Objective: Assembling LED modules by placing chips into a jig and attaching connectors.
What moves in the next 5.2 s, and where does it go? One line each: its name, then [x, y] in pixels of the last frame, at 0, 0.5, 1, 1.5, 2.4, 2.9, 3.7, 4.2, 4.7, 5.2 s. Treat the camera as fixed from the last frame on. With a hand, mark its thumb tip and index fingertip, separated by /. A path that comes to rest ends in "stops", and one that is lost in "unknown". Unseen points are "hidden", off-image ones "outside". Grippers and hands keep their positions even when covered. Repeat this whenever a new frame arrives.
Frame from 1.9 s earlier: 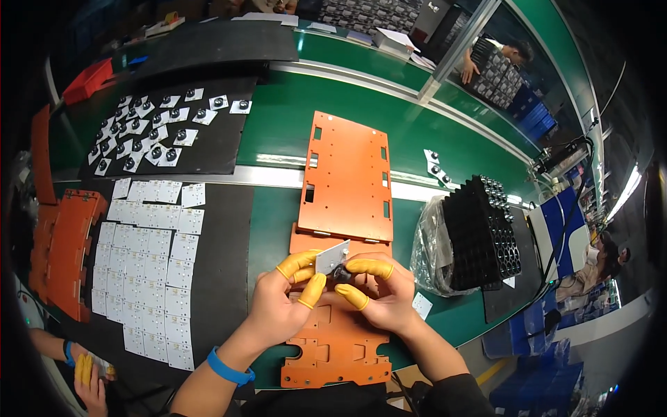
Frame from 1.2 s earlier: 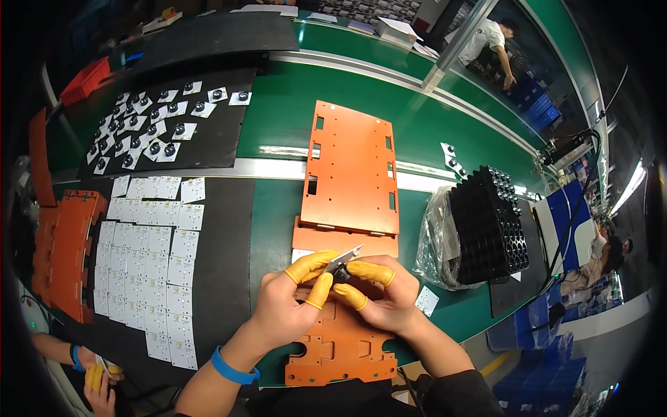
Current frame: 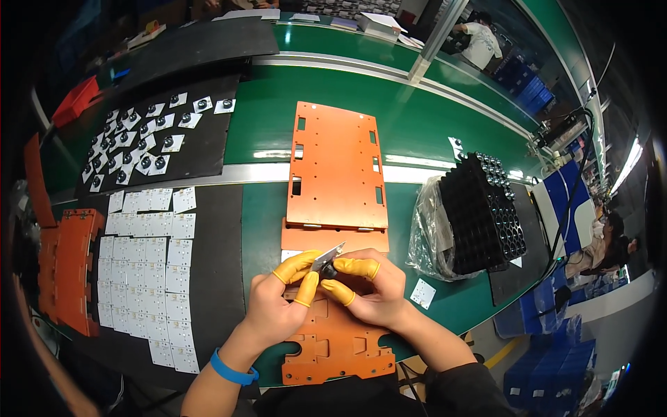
white square LED board: [327, 257] [325, 255] [317, 248] [318, 253] [317, 247] [319, 248] [332, 258] stops
round black lens: [328, 271] [329, 268] [329, 263] [326, 267] [337, 260] [331, 265] [331, 268] stops
left hand: [314, 278]/[317, 255] [314, 277]/[315, 253] [305, 270]/[308, 248] [307, 275]/[306, 253] [300, 264]/[306, 245] [299, 262]/[308, 246] [314, 278]/[318, 260] [315, 279]/[321, 262] stops
right hand: [328, 284]/[339, 264] [328, 283]/[340, 263] [331, 278]/[340, 258] [330, 283]/[339, 264] [337, 276]/[348, 253] [332, 281]/[342, 258] [330, 283]/[341, 263] [333, 281]/[342, 260] [332, 283]/[339, 267] [331, 283]/[340, 258]

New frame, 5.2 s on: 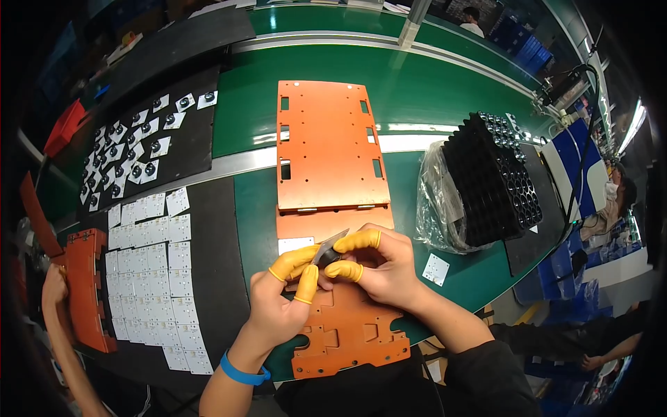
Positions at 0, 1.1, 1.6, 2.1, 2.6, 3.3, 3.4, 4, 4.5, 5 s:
white square LED board: [329, 247] [341, 268] [345, 269] [335, 275] [337, 275] [328, 263] [308, 256] [286, 288] [300, 299] [303, 299]
round black lens: [329, 256] [334, 275] [341, 273] [334, 285] [337, 284] [313, 264] [288, 258] hidden hidden hidden
left hand: [316, 272]/[322, 251] [313, 291]/[321, 276] [327, 284]/[328, 267] [341, 296]/[331, 262] [350, 307]/[338, 268] [311, 270]/[307, 256] [299, 259]/[286, 256] [273, 288]/[263, 293] [290, 302]/[282, 302] [203, 372]/[177, 360]
right hand: [332, 270]/[340, 243] [339, 270]/[335, 271] [343, 267]/[331, 278] [338, 279]/[326, 284] [342, 276]/[326, 277] [343, 251]/[334, 269] [348, 239]/[337, 258] [340, 247]/[332, 259] [338, 246]/[328, 256] [334, 254]/[326, 263]

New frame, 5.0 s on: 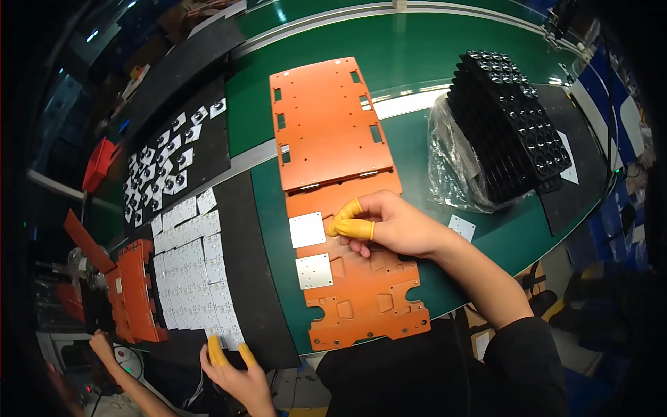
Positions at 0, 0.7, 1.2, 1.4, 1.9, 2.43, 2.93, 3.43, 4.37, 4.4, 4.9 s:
white square LED board: [231, 340] [256, 358] [212, 339] [204, 336] [280, 200] [284, 212] [290, 213] [290, 212] [292, 208] stops
left hand: [239, 349]/[215, 339] [268, 368]/[255, 366] [232, 388]/[233, 394] [226, 382]/[227, 391] [270, 224]/[263, 205] [278, 225]/[279, 214] [290, 227]/[286, 215] stops
right hand: [335, 226]/[333, 236] [458, 241]/[458, 228] [483, 230]/[488, 214] [543, 166]/[548, 154] [539, 87]/[544, 75] [536, 118]/[539, 100] [542, 123]/[539, 97] [543, 117]/[543, 90] [542, 125]/[546, 100] [541, 119]/[544, 94] [533, 96]/[529, 84]

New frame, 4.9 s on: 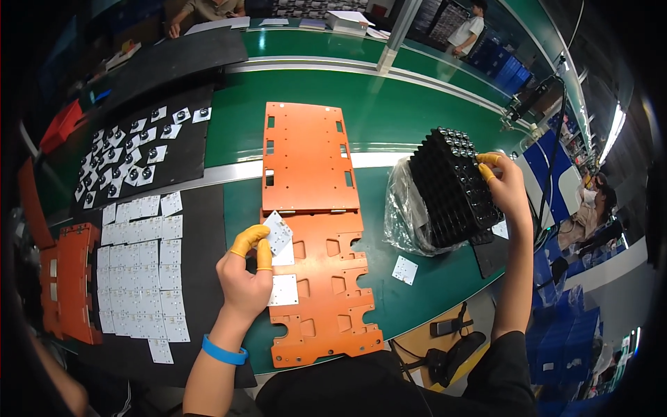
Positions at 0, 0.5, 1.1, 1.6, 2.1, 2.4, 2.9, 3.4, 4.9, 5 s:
white square LED board: [276, 231] [276, 235] [280, 245] [288, 255] [298, 245] [296, 247] stops
round black lens: [484, 165] [483, 164] [346, 227] [309, 260] [310, 253] [310, 251] [308, 251] hidden [305, 256] [305, 255]
left hand: [263, 244]/[263, 230] [264, 244]/[264, 231] [266, 250]/[267, 238] [279, 262]/[271, 241] [286, 264]/[284, 241] [284, 260]/[283, 242] [293, 269]/[288, 240] [289, 265]/[285, 239] [285, 262]/[283, 245] [284, 262]/[283, 245]
right hand: [482, 168]/[480, 159] [480, 169]/[485, 158] [353, 238]/[340, 219] [314, 273]/[310, 249] [315, 268]/[315, 245] stops

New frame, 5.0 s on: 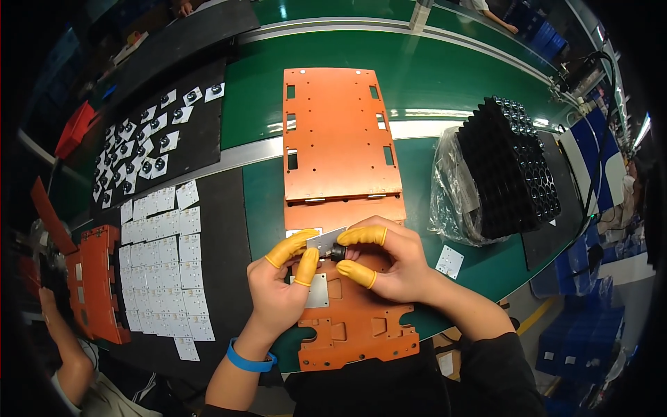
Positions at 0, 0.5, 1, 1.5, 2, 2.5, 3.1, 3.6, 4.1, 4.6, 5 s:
white square LED board: [326, 243] [317, 238] [326, 245] [328, 252] [337, 254] [331, 263] [332, 249] [340, 254] [338, 253] [330, 254] [334, 262]
round black lens: [338, 251] [341, 250] [338, 253] [336, 260] [338, 262] [334, 267] [325, 257] [337, 264] [334, 263] [334, 263] [339, 271]
left hand: [314, 256]/[312, 236] [305, 253]/[306, 233] [312, 259]/[312, 236] [329, 276]/[329, 239] [337, 283]/[341, 246] [334, 280]/[329, 251] [318, 271]/[311, 239] [332, 279]/[325, 253] [325, 277]/[318, 248] [334, 280]/[323, 252] [337, 280]/[328, 253]
right hand: [342, 267]/[343, 240] [348, 266]/[350, 240] [344, 272]/[350, 244] [342, 277]/[347, 250] [344, 277]/[348, 254] [345, 285]/[347, 259] [340, 273]/[344, 247] [353, 262]/[349, 244] [348, 280]/[341, 250] [347, 277]/[339, 247] [355, 243]/[336, 245]

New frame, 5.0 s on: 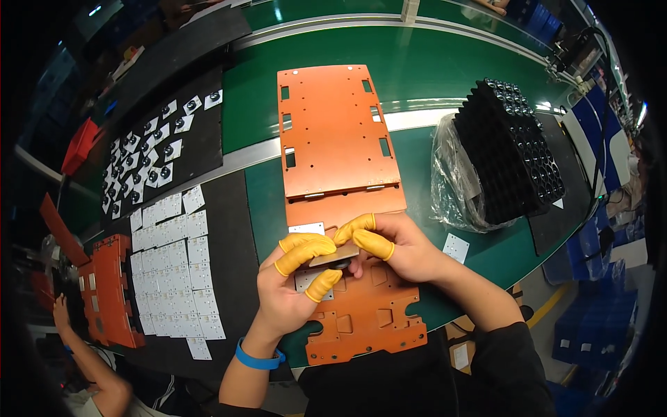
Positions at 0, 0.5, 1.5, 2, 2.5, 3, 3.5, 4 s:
white square LED board: [335, 255] [353, 279] [338, 264] [367, 234] [405, 223] [404, 225] [404, 224] [395, 226]
left hand: [338, 273]/[327, 247] [343, 278]/[351, 262] [339, 270]/[332, 257] [313, 251]/[311, 238] [306, 247]/[303, 226] stops
right hand: [354, 235]/[336, 239] [363, 269]/[358, 276] [358, 266]/[357, 256] [375, 233]/[388, 231] [416, 219]/[432, 216] [414, 222]/[428, 227] [413, 221]/[427, 231] [403, 226]/[420, 239]

